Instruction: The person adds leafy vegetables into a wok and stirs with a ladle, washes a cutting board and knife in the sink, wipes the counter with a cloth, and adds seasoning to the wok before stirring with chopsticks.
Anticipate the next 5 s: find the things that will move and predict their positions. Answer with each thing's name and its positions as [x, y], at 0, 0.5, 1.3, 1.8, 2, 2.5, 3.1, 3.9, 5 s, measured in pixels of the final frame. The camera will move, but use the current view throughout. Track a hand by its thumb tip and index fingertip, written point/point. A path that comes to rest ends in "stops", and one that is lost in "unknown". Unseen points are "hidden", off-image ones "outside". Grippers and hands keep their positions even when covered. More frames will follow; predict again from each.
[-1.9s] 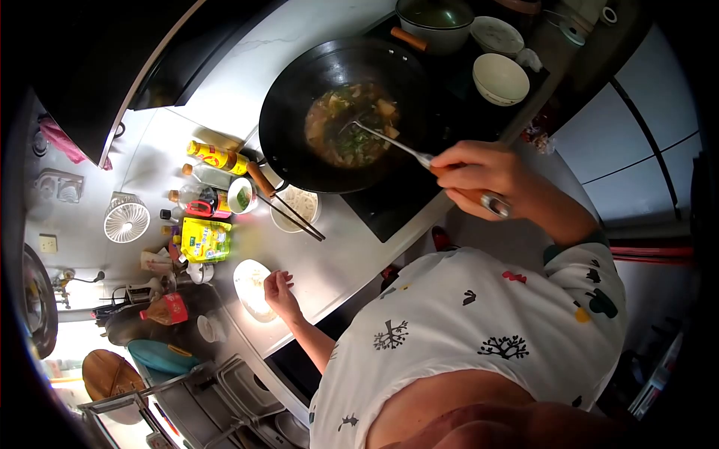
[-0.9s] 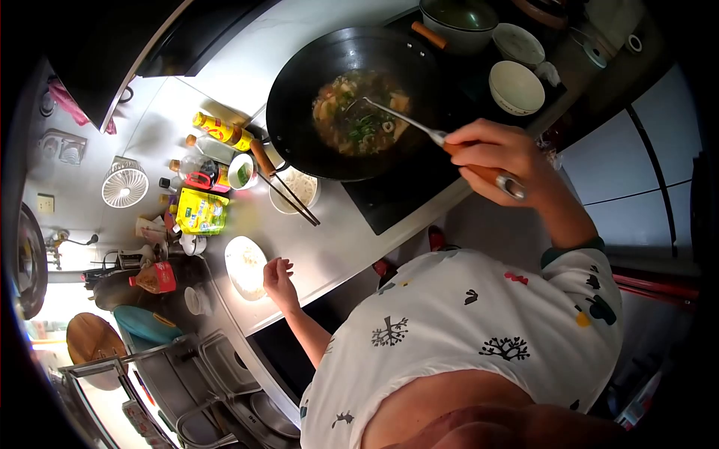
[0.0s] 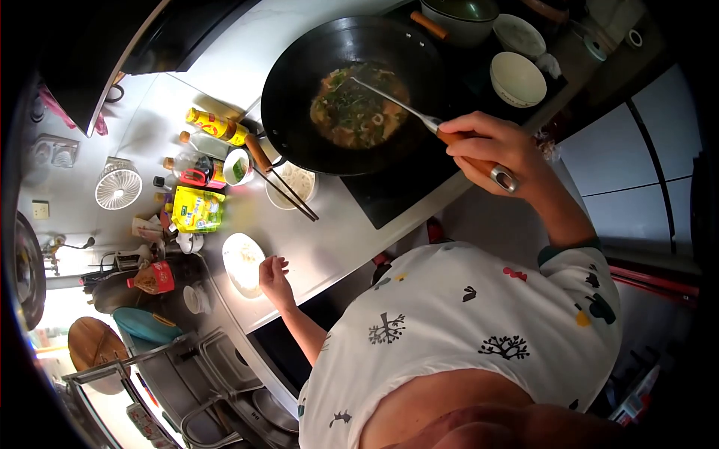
metal ladle with wooden handle: [425, 119] [449, 138] [424, 137] [425, 96] [426, 64] [414, 78] stops
pair of dark chopsticks: [289, 193] [289, 193] [289, 193] [289, 193] [289, 193] [287, 191] [303, 232] [359, 239] [433, 119]
left hand: [275, 259]/[277, 257] [274, 252]/[276, 250] [282, 258]/[284, 256] [297, 251]/[299, 249] [298, 250]/[301, 248] [302, 211]/[312, 209] [329, 269]/[336, 266] [329, 233]/[364, 209] [285, 219]/[288, 217]
right hand: [461, 157]/[460, 152] [486, 173]/[482, 161] [468, 167]/[461, 159] [481, 120]/[474, 105] [480, 76]/[476, 67] [475, 106]/[473, 101] [348, 257]/[325, 257] [375, 250]/[358, 252] [436, 113]/[435, 112]

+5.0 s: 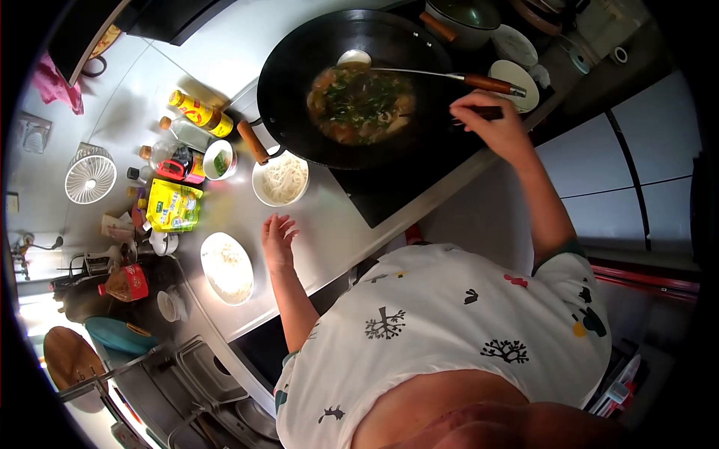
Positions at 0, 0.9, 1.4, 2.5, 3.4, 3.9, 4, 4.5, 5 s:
metal ladle with wooden handle: [435, 73] [435, 73] [435, 73] [435, 73] [435, 73] [435, 73] [435, 73] [432, 80] [429, 98]
pair of dark chopsticks: [452, 116] [431, 106] [434, 95] [392, 76] [367, 87] [396, 48] [468, 15] [494, 89] [539, 106]
white bowl of noodles: [281, 177] [307, 201] [321, 209] [326, 214] [323, 212] [320, 217] [316, 221] [311, 209] [307, 206]
left hand: [275, 216]/[278, 214] [304, 230]/[295, 209] [315, 238]/[303, 217] [323, 245]/[308, 225] [322, 245]/[307, 224] [318, 247]/[302, 228] [315, 250]/[300, 231] [310, 237]/[296, 221] [302, 233]/[290, 217]
right hand: [458, 110]/[455, 109] [446, 98]/[445, 102] [454, 88]/[449, 89] [399, 52]/[401, 59] [371, 60]/[375, 65] [411, 24]/[409, 28] [462, 5]/[454, 10] [476, 92]/[487, 89] [506, 119]/[480, 94]

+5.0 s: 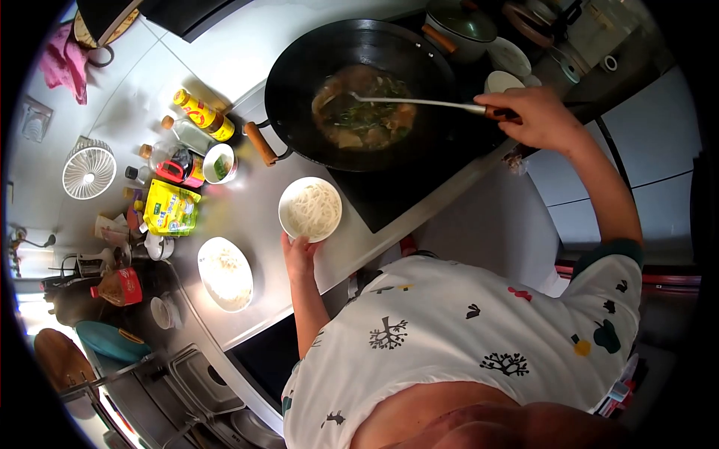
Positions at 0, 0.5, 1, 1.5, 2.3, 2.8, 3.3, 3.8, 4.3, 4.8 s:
metal ladle with wooden handle: [436, 103] [448, 92] [445, 70] [424, 66] [433, 75] stops
pair of dark chopsticks: [537, 110] [522, 122] [526, 95] [517, 63] [530, 78] [527, 122] [537, 83] [496, 72] [515, 98] [558, 157]
left hand: [305, 238]/[292, 222] [303, 237]/[292, 224] [302, 235]/[294, 226] [302, 235]/[297, 227] [302, 235]/[297, 227] [302, 234]/[296, 227] [301, 235]/[297, 228] [284, 246]/[279, 242] [224, 275]/[223, 268] [250, 260]/[253, 255]
right hand: [506, 123]/[483, 100] [507, 126]/[485, 100] [492, 96]/[479, 73] [474, 73]/[473, 62] [477, 83]/[483, 69] [516, 112]/[515, 98] [528, 66]/[510, 79] [534, 54]/[510, 51] [538, 81]/[513, 87] [589, 134]/[563, 143]

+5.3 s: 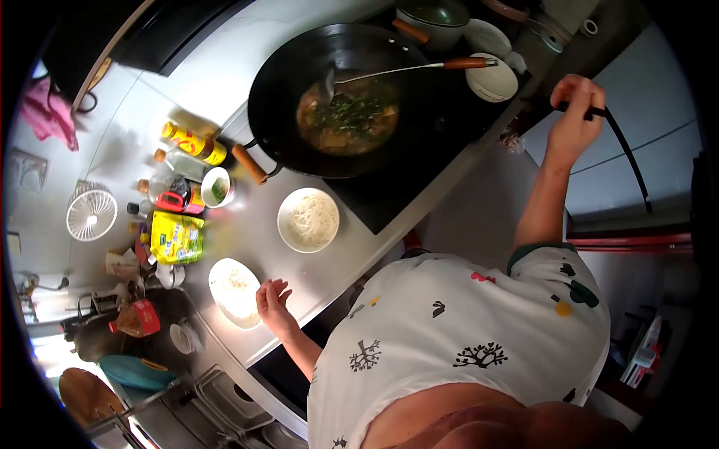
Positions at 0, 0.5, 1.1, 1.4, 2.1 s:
pair of dark chopsticks: [565, 108] [482, 153] [515, 141] [521, 73] [373, 82]
left hand: [269, 285]/[271, 281] [272, 281]/[273, 277] [274, 283]/[275, 279] [279, 271]/[281, 266] [278, 285]/[280, 280]
right hand: [572, 78]/[558, 78] [429, 128]/[441, 119] [463, 116]/[467, 119] [523, 56]/[503, 60] [367, 56]/[372, 61]

